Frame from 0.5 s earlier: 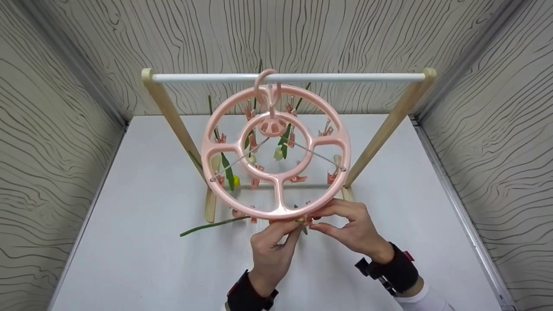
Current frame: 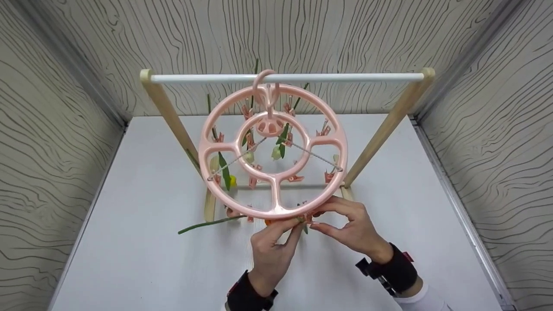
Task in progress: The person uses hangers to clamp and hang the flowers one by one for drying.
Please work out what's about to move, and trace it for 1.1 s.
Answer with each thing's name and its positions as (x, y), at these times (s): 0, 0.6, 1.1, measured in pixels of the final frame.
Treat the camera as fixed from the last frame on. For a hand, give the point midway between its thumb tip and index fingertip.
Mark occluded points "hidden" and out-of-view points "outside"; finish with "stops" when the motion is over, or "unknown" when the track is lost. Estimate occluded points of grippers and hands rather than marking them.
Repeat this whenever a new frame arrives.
artificial tulip with green stem: (303, 222) (299, 219) (292, 211)
left hand: (311, 229) (308, 237) (300, 241)
right hand: (317, 224) (322, 218) (324, 211)

